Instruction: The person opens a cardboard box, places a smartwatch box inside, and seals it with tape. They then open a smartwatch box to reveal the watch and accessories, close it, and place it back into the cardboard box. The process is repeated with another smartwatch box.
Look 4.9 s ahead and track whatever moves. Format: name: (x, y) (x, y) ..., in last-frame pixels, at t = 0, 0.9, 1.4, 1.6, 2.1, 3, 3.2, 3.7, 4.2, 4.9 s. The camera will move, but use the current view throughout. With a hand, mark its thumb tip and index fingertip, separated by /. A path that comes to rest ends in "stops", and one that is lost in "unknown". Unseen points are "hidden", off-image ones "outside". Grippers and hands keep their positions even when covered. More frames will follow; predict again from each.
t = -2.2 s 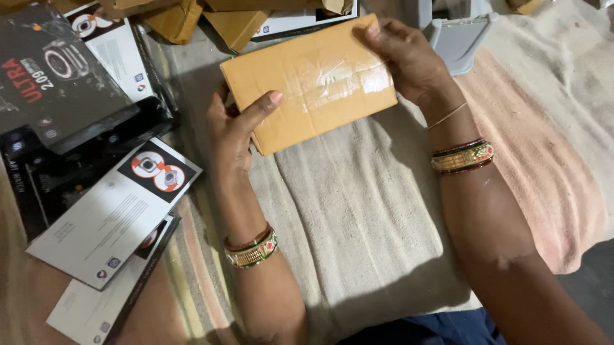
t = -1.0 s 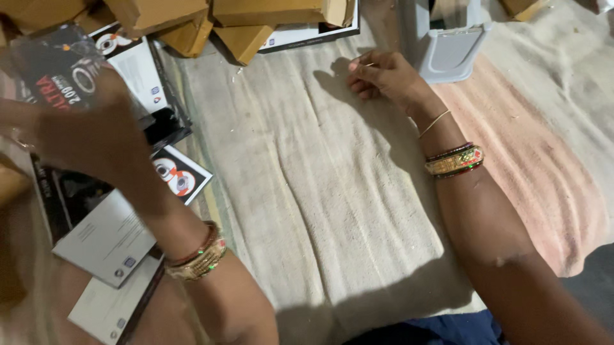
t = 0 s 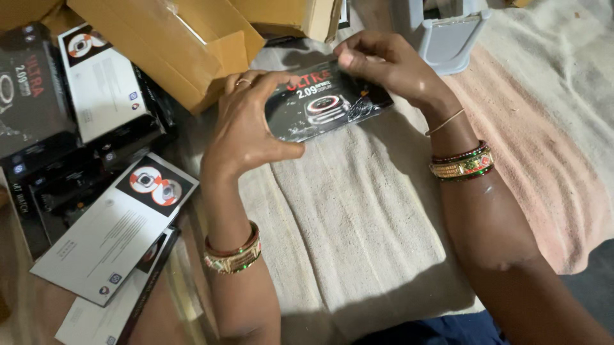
brown cardboard box with foam lining: (187, 46) (179, 56) (298, 132) (300, 135) (297, 158) (293, 146) (291, 147) (295, 144) (292, 145) (297, 142)
black ULTRA smartwatch box: (326, 102) (330, 138) (495, 60) (427, 52) (276, 88) (288, 144) (284, 146) stops
left hand: (299, 148)/(293, 80) (140, 72)/(166, 88) (213, 74)/(230, 89) (248, 75)/(221, 52) (264, 130)/(246, 64) (236, 132)/(243, 117) (235, 138)/(238, 118) (228, 132)/(238, 116) (234, 132)/(229, 112) (262, 146)/(239, 109)
right hand: (344, 60)/(340, 58) (346, 135)/(351, 123) (511, 21)/(478, 32) (487, 24)/(449, 15) (337, 88)/(316, 51) (326, 123)/(311, 108) (331, 136)/(304, 112) (360, 127)/(348, 109) (344, 126)/(331, 106) (333, 94)/(333, 76)

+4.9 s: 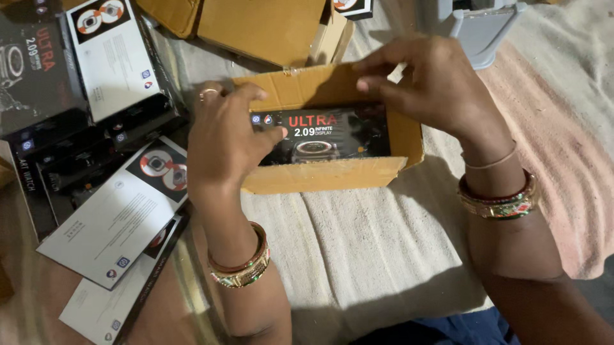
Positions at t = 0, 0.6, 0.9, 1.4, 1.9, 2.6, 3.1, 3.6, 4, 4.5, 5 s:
brown cardboard box with foam lining: (321, 134) (315, 131) (325, 125) (325, 130) (313, 141) (313, 140) (312, 115) (315, 103) (317, 108) (314, 109) (312, 109)
left hand: (281, 136)/(259, 96) (259, 142)/(240, 94) (332, 175)/(326, 106) (288, 167)/(267, 70) (276, 162)/(261, 128) (303, 170)/(263, 94) (362, 149)/(310, 67) (352, 152)/(297, 71) (355, 166)/(290, 74) (350, 161)/(288, 77) (350, 158)/(287, 78)
right hand: (362, 85)/(363, 66) (363, 78)/(340, 62) (335, 108)/(312, 88) (367, 87)/(369, 32) (361, 96)/(356, 76) (374, 177)/(326, 101) (362, 142)/(328, 70) outside outside outside/(525, 10) (482, 22)/(479, 34)

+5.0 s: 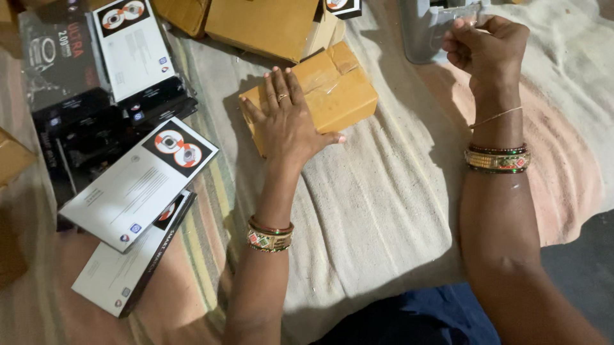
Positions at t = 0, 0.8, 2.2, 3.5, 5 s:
brown cardboard box with foam lining: (309, 99) (306, 94) (303, 96) (301, 100) (325, 117)
strip of clear tape: (455, 21) (320, 84) (303, 98) (312, 91) hidden
left hand: (345, 144)/(286, 70) (348, 139)/(277, 58) (322, 129)/(272, 51) (280, 87)/(236, 97) (295, 142)/(271, 98)
right hand: (459, 16)/(458, 28) (338, 68)/(335, 63) (318, 95)/(316, 79) (314, 78)/(346, 36) (296, 136)/(288, 98)

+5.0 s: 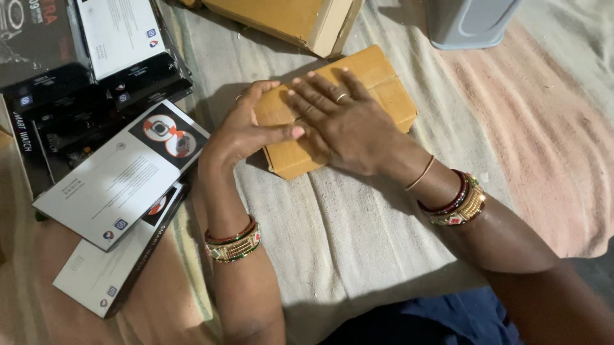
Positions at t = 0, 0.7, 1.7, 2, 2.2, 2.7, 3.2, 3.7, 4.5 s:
brown cardboard box with foam lining: (331, 111) (327, 114) (314, 78) outside hidden hidden hidden hidden hidden
black ULTRA smartwatch box (outer lid): (120, 24) (120, 24) (120, 24) (120, 24) (120, 24) (120, 24) (120, 24) (127, 28) (233, 41)
strip of clear tape: hidden (323, 108) (327, 80) hidden hidden hidden hidden hidden hidden
left hand: (297, 137)/(272, 87) (286, 123)/(275, 121) (259, 93)/(239, 73) outside outside (216, 43)/(214, 44) (172, 62)/(191, 71) (144, 76)/(191, 69) (302, 72)/(333, 53)
right hand: (300, 133)/(291, 89) (352, 83)/(355, 46) (429, 9)/(403, 24) (429, 12)/(408, 28) (414, 22)/(395, 33) (401, 28)/(393, 35) (382, 37)/(381, 42) (378, 40)/(378, 46) (380, 33)/(375, 45)

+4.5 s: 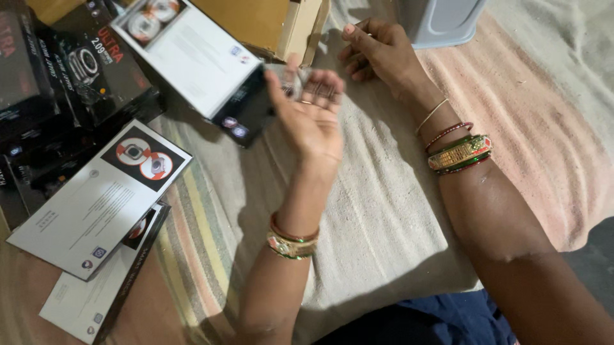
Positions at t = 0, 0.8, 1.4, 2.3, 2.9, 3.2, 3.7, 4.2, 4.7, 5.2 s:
black ULTRA smartwatch box (outer lid): (184, 50) (229, 105) (252, 67) (357, 47) (348, 56) (333, 59) (378, 49) (384, 39) (403, 49) (403, 49)
black ULTRA smartwatch box: (245, 103) (272, 95) (258, 94) (232, 93) (224, 102) stops
white smartwatch box tray: hidden hidden hidden hidden (329, 85) (312, 87) (306, 89) (292, 87) (279, 82) (275, 77)
black ribbed watch strap: hidden hidden hidden hidden hidden hidden hidden hidden (353, 88) (352, 102)
black watch strap with buckle: hidden hidden hidden hidden hidden hidden (292, 92) (308, 88) (326, 83) (326, 83)
white instruction leaflet: hidden hidden hidden hidden hidden hidden (320, 61) (314, 71) (333, 66) (333, 66)
smartwatch body: hidden hidden hidden hidden hidden hidden (346, 124) (324, 138) (344, 134) (344, 134)
left hand: (269, 74)/(302, 52) (251, 90)/(158, 84) (223, 69)/(220, 45) (309, 136)/(293, 105) (307, 69)/(315, 59) (295, 56)/(312, 41) (257, 49)/(283, 44) (304, 63)/(309, 55) (302, 74)/(292, 55) (248, 91)/(287, 41)
right hand: (350, 28)/(347, 40) (318, 70)/(324, 63) (315, 105)/(303, 52) (352, 92)/(367, 13) (340, 107)/(346, 31) (330, 105)/(330, 38) (354, 49)/(340, 38) (358, 65)/(377, 14) (371, 35)/(388, 14) (363, 107)/(341, 92)

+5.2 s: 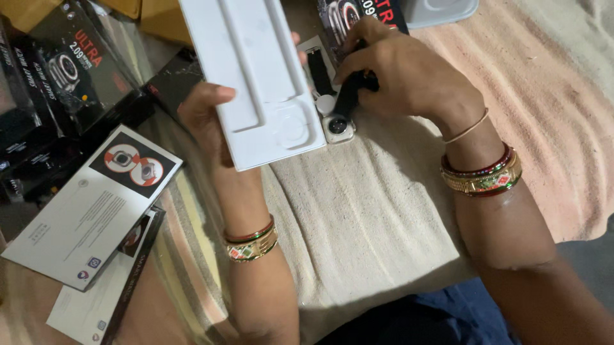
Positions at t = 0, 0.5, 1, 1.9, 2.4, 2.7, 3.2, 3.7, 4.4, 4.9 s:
white smartwatch box tray: (257, 72) (294, 73) (289, 77) (248, 75) (256, 75) (252, 81) (233, 80) (243, 80) (258, 78) (249, 79)
black ribbed watch strap: (349, 91) (354, 46) (274, 77) (229, 82) (237, 87) (257, 124) (234, 127) (243, 127) (258, 125) (250, 127)
black watch strap with buckle: (319, 72) hidden hidden (312, 62) (253, 60) (241, 80) (217, 83) (228, 84) (243, 84) (234, 85)
white charging cable: (323, 101) (323, 101) (323, 101) (323, 101) (323, 101) (323, 101) (323, 101) (323, 78) (280, 65) (279, 71)
left hand: (226, 92)/(268, 28) (256, 52)/(294, 30) (240, 43)/(264, 37) (191, 49)/(258, 24) (205, 50)/(231, 46) (205, 52)/(228, 49) (168, 59)/(247, 29) (189, 55)/(255, 30) (211, 49)/(230, 48) (196, 51)/(260, 28)
right hand: (361, 96)/(336, 80) (375, 3)/(377, 7) (288, 83)/(301, 26) (320, 73)/(330, 59) (262, 69)/(263, 69) (241, 88)/(251, 69) (318, 59)/(324, 48) (321, 87)/(330, 62) (292, 59)/(307, 64) (320, 107)/(335, 80)

